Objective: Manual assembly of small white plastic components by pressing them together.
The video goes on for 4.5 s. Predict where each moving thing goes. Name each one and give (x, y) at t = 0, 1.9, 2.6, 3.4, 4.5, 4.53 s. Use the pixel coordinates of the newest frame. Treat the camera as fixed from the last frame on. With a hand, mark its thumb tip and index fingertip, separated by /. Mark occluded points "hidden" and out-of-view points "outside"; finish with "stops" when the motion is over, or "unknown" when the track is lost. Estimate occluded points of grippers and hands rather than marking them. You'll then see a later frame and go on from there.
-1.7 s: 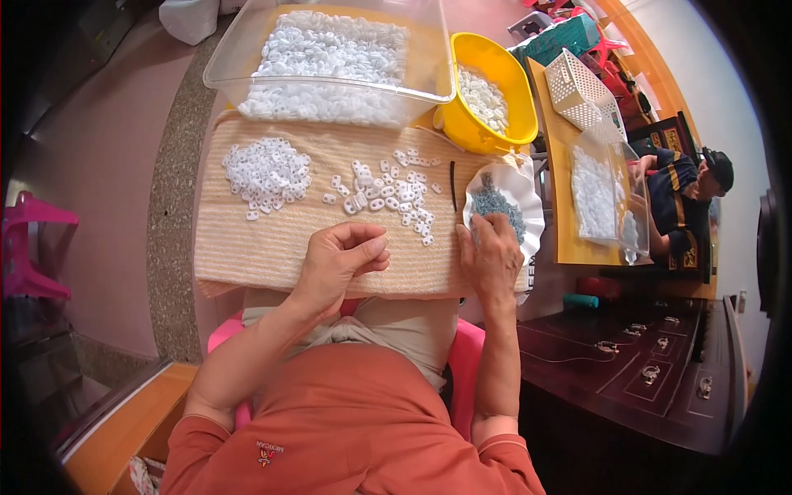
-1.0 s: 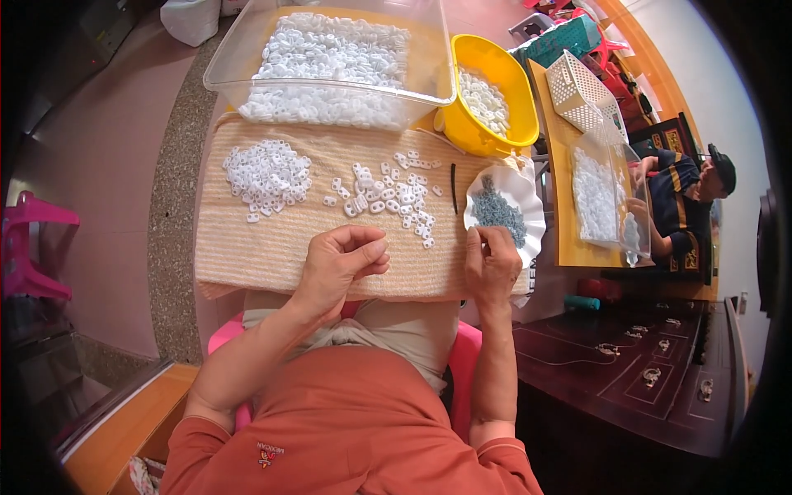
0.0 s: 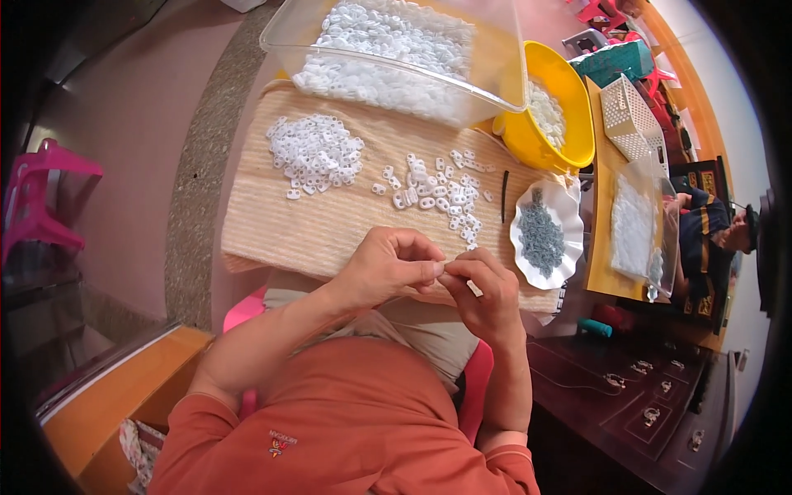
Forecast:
small white plastic insert: (442, 264) (435, 249) (434, 250) (435, 253) (423, 223) (423, 223)
tiny metal spring: (448, 262) (441, 250) hidden hidden (431, 223) (431, 222)
left hand: (438, 265)/(441, 260) (431, 252)/(436, 242) (432, 254)/(439, 244) (435, 257)/(440, 247) (417, 228)/(422, 215) (417, 228)/(422, 215)
right hand: (445, 275)/(449, 269) (442, 256)/(447, 252) (435, 261)/(440, 255) (434, 265)/(438, 257) (446, 214)/(451, 206) (444, 214)/(450, 206)

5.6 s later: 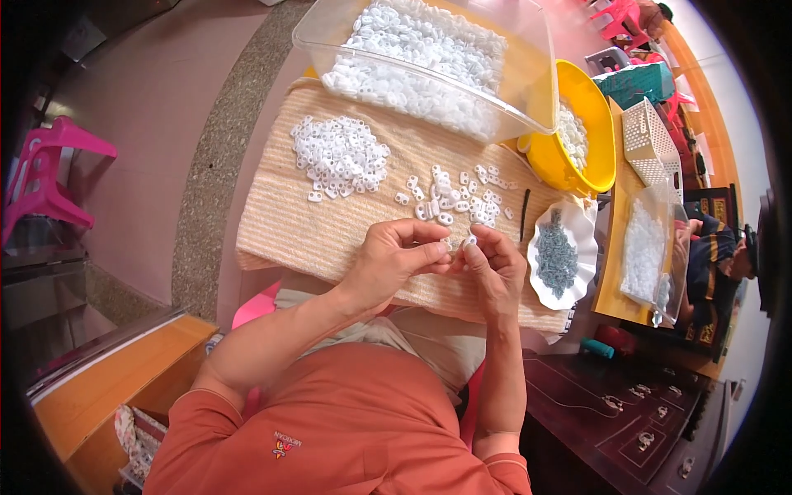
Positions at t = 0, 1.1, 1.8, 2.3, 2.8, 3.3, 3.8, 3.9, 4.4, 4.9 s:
small white plastic insert: (447, 244) (447, 251) (448, 252) (448, 251) (448, 251) (449, 253) (453, 257) (455, 258) hidden hidden
white two-hole plastic shell: (469, 241) (465, 249) (465, 252) (464, 250) (462, 250) (457, 253) (460, 257) (461, 258) (460, 264) (459, 268)
left hand: (441, 246)/(447, 234) (443, 254)/(448, 243) (444, 252)/(448, 245) (444, 254)/(447, 245) (444, 253)/(449, 246) (444, 255)/(449, 248) (448, 260)/(451, 252) (449, 262)/(453, 253) (450, 265)/(448, 263) (453, 267)/(448, 267)
right hand: (469, 245)/(469, 233) (461, 259)/(465, 237) (462, 262)/(464, 242) (463, 258)/(468, 237) (462, 258)/(467, 236) (454, 266)/(458, 244) (457, 269)/(460, 246) (458, 269)/(461, 248) (451, 279)/(457, 253) (445, 283)/(453, 258)

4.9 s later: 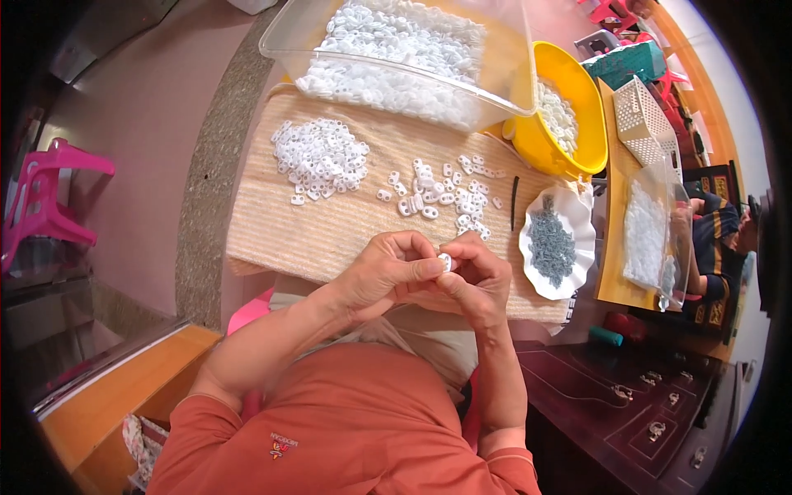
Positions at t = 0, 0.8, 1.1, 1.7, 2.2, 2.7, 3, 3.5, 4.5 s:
left hand: (436, 262)/(432, 262) (436, 255)/(434, 258) (432, 247)/(428, 250) (435, 248)/(431, 252) (434, 248)/(430, 252) (436, 250)/(431, 253) (430, 244)/(430, 241) (426, 242)/(431, 243) unknown
right hand: (431, 279)/(438, 253) (583, 158)/(599, 146) (481, 222)/(488, 210) (460, 219)/(467, 210) (472, 227)/(474, 218) (460, 224)/(465, 216) (455, 233)/(461, 229) (438, 258)/(437, 247) (520, 264)/(534, 254)

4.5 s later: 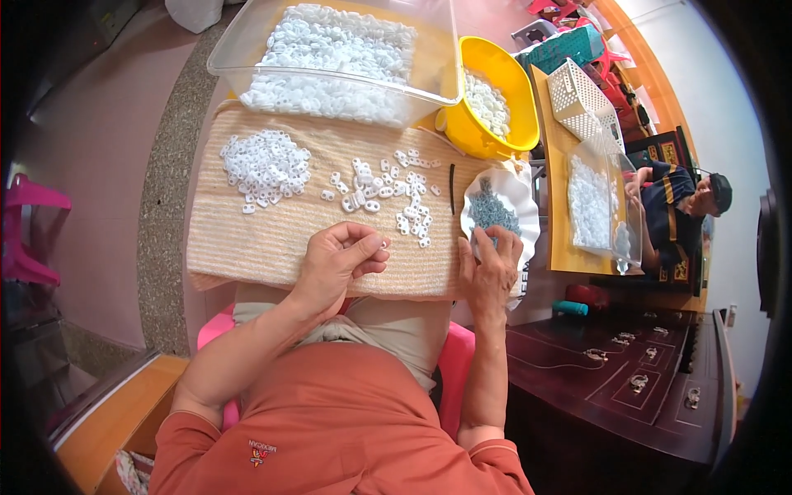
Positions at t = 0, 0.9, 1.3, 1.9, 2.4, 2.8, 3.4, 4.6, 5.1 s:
right hand: (467, 244)/(479, 233) (472, 242)/(477, 241) (462, 257)/(464, 248) (443, 270)/(435, 257) (440, 270)/(436, 260) (413, 250)/(411, 242) (405, 248)/(402, 242) stops

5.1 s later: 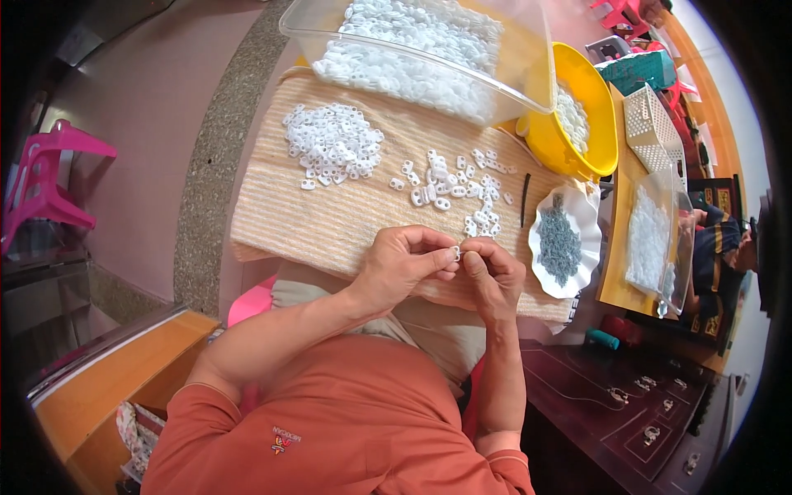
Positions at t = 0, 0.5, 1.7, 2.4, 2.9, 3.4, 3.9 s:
right hand: (465, 259)/(462, 252) (452, 257)/(456, 255) (473, 233)/(482, 225) (471, 229)/(480, 226) (483, 219)/(493, 211) (484, 218)/(490, 206) (478, 222)/(479, 210)

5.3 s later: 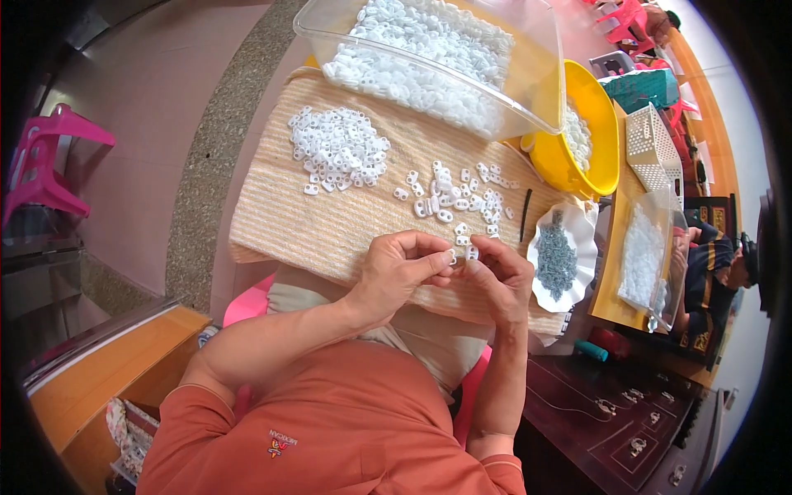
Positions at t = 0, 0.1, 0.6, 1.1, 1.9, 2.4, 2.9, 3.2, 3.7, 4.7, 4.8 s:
white two-hole plastic shell: (471, 252) (471, 254) (469, 256) (470, 257) (468, 259) (463, 259) (464, 261) (466, 261) (468, 273) (453, 271) (458, 277)
left hand: (446, 256)/(448, 249) (447, 256)/(449, 249) (447, 257)/(450, 251) (449, 258)/(450, 250) (451, 261)/(453, 251) (454, 262)/(455, 254) (453, 264)/(455, 257) (454, 262)/(456, 258) (458, 271)/(456, 271) (450, 277)/(444, 276) (449, 277)/(446, 279)
right hand: (470, 263)/(473, 241) (470, 263)/(473, 242) (468, 265)/(470, 244) (463, 274)/(467, 249) (467, 268)/(467, 248) (460, 275)/(463, 250) (461, 272)/(462, 250) (460, 271)/(463, 249) (462, 285)/(468, 260) (452, 284)/(452, 263) (452, 288)/(451, 265)

